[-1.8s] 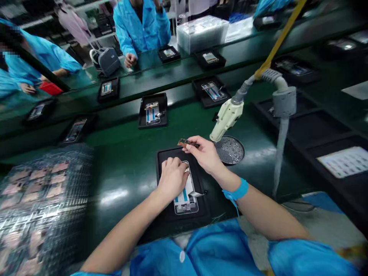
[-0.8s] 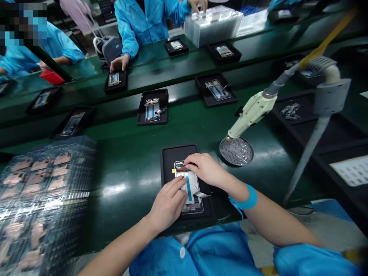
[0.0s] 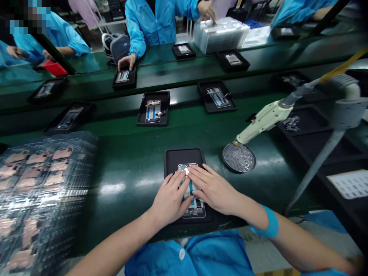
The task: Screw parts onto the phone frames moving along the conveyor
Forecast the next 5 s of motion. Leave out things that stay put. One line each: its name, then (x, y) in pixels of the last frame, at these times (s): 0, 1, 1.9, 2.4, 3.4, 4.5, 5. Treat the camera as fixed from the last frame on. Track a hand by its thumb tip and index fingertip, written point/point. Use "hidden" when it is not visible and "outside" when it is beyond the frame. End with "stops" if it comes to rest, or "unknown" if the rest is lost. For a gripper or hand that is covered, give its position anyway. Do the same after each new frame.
pale green electric screwdriver: (265, 120) (265, 120) (275, 112) (275, 127) (290, 131) (216, 145) (217, 143)
small copper-coloured cover plate: (187, 170) (195, 169) (195, 169) (195, 169) (195, 169) hidden hidden
left hand: (192, 196)/(192, 178) (186, 175)/(188, 166) (191, 172)/(191, 162) (196, 169)/(198, 163) (198, 171)/(200, 165) (202, 182)/(201, 166) (199, 181)/(200, 165)
right hand: (194, 190)/(184, 175) (192, 188)/(184, 175) (255, 120)/(288, 105) (251, 125)/(260, 120) (259, 124)/(269, 120) (194, 146)/(201, 139) (197, 145)/(204, 137)

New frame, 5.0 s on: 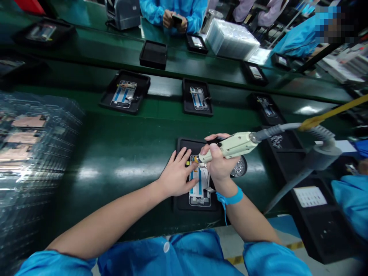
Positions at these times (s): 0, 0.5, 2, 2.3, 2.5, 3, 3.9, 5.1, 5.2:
pale green electric screwdriver: (231, 146) (280, 153) hidden (265, 149) (268, 150) (289, 148) hidden (283, 136) (283, 136)
black tray with phone frame: (196, 176) (180, 177) (170, 93) (161, 98) stops
black tray with phone frame: (197, 97) (197, 97) (197, 97) (208, 100) (207, 119) (186, 197) (184, 191) stops
left hand: (196, 180)/(199, 164) (158, 169)/(155, 174) (191, 110)/(189, 102) (198, 115)/(200, 113) (193, 136)/(196, 135) (171, 244)/(174, 230) unknown
right hand: (210, 144)/(218, 138) (256, 144)/(261, 142) unknown

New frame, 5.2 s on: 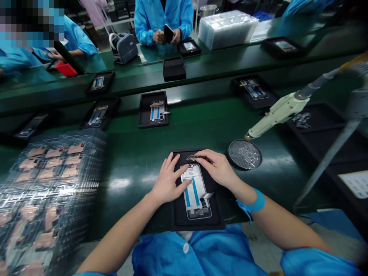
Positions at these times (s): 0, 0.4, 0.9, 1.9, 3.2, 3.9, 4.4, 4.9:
pale green electric screwdriver: (278, 113) (278, 113) (278, 113) (278, 113) (278, 110) (276, 124) stops
small copper-coloured cover plate: (192, 159) (192, 160) (189, 171) (191, 171) (208, 162) stops
left hand: (188, 181)/(189, 166) (188, 188)/(191, 174) (187, 197)/(191, 183) (187, 191)/(188, 172) (186, 175)/(188, 168) (202, 170)/(201, 160) (205, 173)/(206, 163) (205, 173)/(206, 162)
right hand: (198, 158)/(193, 157) (198, 160)/(195, 159) (193, 170)/(190, 171) (200, 187)/(189, 174) (256, 118)/(271, 110) (253, 120)/(259, 116) stops

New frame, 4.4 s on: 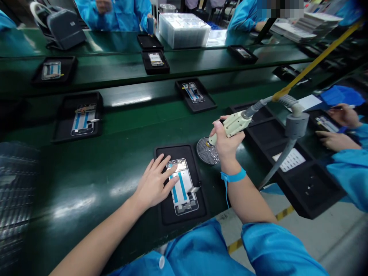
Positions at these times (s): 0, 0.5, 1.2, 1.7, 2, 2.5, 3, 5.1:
pale green electric screwdriver: (233, 126) (231, 125) (200, 143) (177, 153) (179, 153) (178, 156) (239, 137) (224, 119)
black tray with phone frame: (181, 184) (181, 184) (181, 184) (181, 184) (181, 184) (181, 184) (176, 181) (95, 105)
left hand: (176, 178)/(177, 167) (177, 179)/(177, 166) (179, 185)/(179, 168) (181, 189)/(179, 170) (181, 189)/(179, 169) (180, 189)/(178, 170) (188, 217)/(186, 188) outside
right hand: (215, 121)/(220, 119) (215, 121)/(219, 120) (190, 139)/(193, 132) (169, 154)/(172, 144) (169, 154)/(173, 145) (166, 157)/(171, 147) (221, 132)/(223, 127) (185, 165)/(189, 150)

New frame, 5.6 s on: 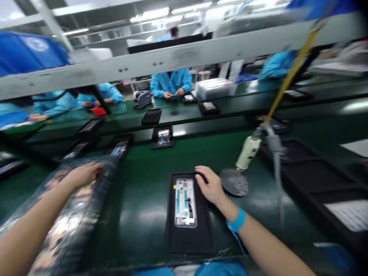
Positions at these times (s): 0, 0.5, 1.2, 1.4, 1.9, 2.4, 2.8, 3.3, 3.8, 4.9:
small copper-coloured cover plate: (98, 170) (129, 157) (195, 174) (190, 178) (187, 180) (189, 179) (187, 185) (187, 188) stops
left hand: (104, 171)/(106, 167) (136, 161)/(135, 158) (181, 191)/(183, 184) (184, 196)/(186, 185) (184, 198)/(187, 190) (185, 198)/(188, 193) (184, 202)/(188, 195) (183, 204)/(188, 196) (183, 199)/(186, 188) (182, 189)/(186, 185)
right hand: (200, 176)/(196, 173) (196, 181)/(191, 175) (195, 178)/(193, 172) (193, 179)/(190, 175) (192, 181)/(189, 179) (194, 178)/(191, 177) (191, 183)/(188, 183) (190, 185)/(186, 185) (190, 198)/(183, 187) (188, 205)/(183, 190)

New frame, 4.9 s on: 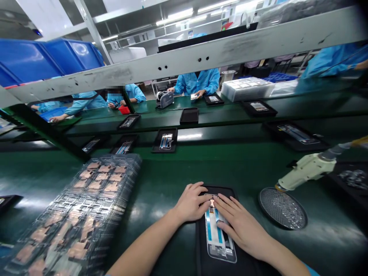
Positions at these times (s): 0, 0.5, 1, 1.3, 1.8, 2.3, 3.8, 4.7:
pale green electric screwdriver: (306, 171) (306, 171) (306, 171) (316, 165) (321, 176) (317, 175) (238, 179) (242, 178)
small copper-coloured cover plate: (212, 202) (212, 203) (232, 200) (232, 200) (232, 200) (232, 200) hidden hidden
left hand: (210, 203)/(214, 198) (212, 207)/(215, 199) (215, 213)/(214, 197) (229, 210)/(230, 197) (232, 213)/(233, 202) (231, 213)/(233, 202) (233, 218)/(237, 208) (233, 218)/(237, 205)
right hand: (217, 223)/(210, 203) (218, 224)/(210, 204) (277, 186)/(326, 176) (285, 158)/(289, 154) (291, 168)/(299, 166) (290, 168)/(298, 166) (230, 179)/(235, 174) (254, 181)/(240, 170)

